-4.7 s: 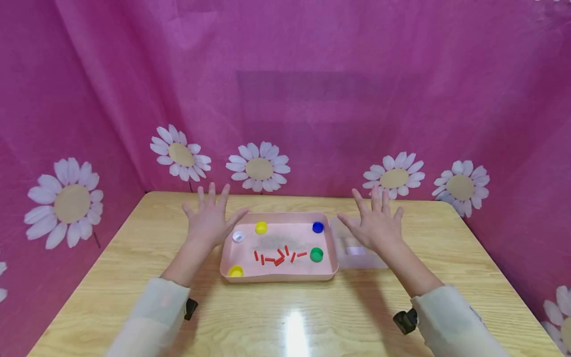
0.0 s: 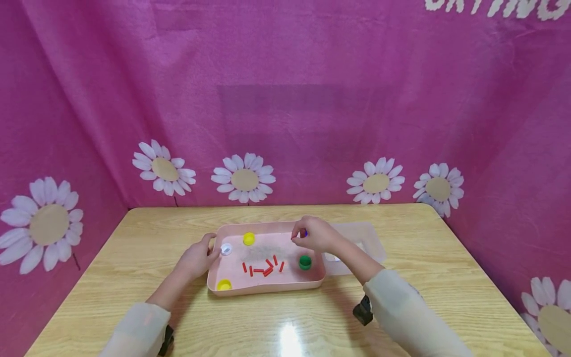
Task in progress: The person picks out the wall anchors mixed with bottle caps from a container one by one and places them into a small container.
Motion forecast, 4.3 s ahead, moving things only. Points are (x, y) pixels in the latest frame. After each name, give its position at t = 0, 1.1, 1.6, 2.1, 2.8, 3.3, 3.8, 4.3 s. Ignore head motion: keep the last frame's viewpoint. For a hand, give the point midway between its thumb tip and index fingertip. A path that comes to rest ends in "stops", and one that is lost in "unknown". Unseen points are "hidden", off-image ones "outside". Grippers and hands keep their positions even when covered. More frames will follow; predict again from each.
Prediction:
red wall anchor: (294, 237) (332, 224) (342, 230) (341, 234) (336, 247) stops
right hand: (297, 238) (333, 226) (341, 230) (340, 233) (340, 236) (339, 232) (330, 231) (321, 232)

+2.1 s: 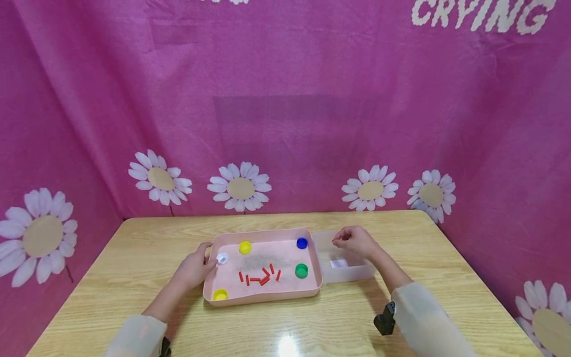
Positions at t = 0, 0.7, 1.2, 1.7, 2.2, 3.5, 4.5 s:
red wall anchor: (337, 240) (332, 253) stops
right hand: (336, 239) (336, 242) (335, 238) (326, 237) (317, 239) (288, 257) (283, 270)

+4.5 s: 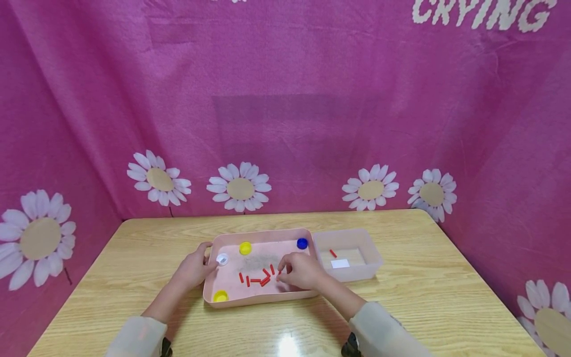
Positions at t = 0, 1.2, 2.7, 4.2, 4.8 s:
red wall anchor: (279, 275) (280, 275) (279, 274) (298, 245) (326, 240)
right hand: (283, 270) (282, 272) (283, 273) (301, 246) (328, 239)

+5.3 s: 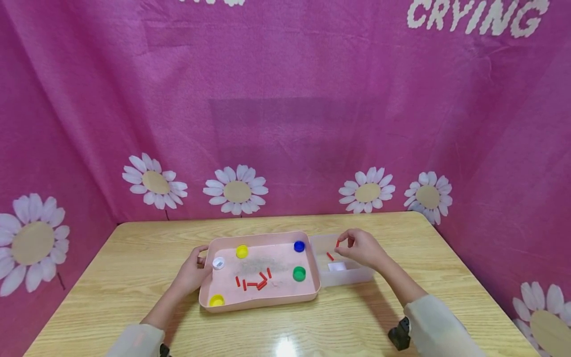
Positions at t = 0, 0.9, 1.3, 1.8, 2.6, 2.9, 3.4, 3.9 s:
red wall anchor: (337, 244) (337, 247) hidden hidden hidden hidden hidden (346, 252)
right hand: (339, 243) (339, 245) (339, 244) (338, 239) (315, 234) (303, 237) (293, 245) (283, 257)

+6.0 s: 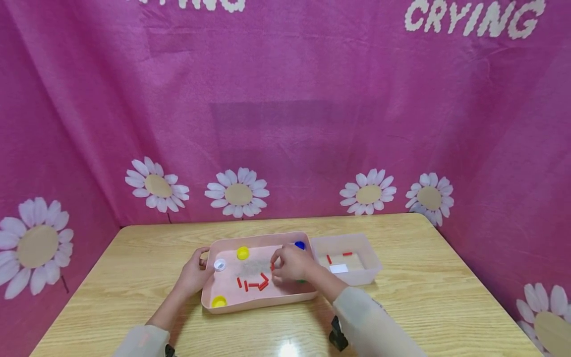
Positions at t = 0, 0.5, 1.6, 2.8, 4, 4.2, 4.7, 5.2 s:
red wall anchor: (272, 268) (279, 259) (294, 245) (332, 249) (332, 252) (332, 253) (332, 258) (340, 259)
right hand: (276, 265) (282, 257) (297, 244) (334, 248) (335, 250) (335, 251) (335, 251) (336, 246)

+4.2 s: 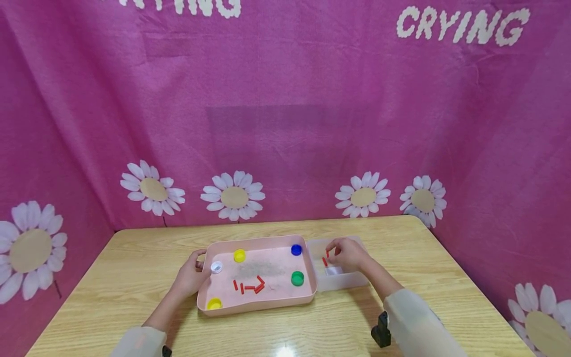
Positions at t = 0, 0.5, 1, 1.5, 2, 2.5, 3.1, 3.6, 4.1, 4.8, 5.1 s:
right hand: (330, 253) (331, 253) (331, 248) (322, 239) (312, 237) (297, 241) (282, 252) (273, 261) (264, 272) stops

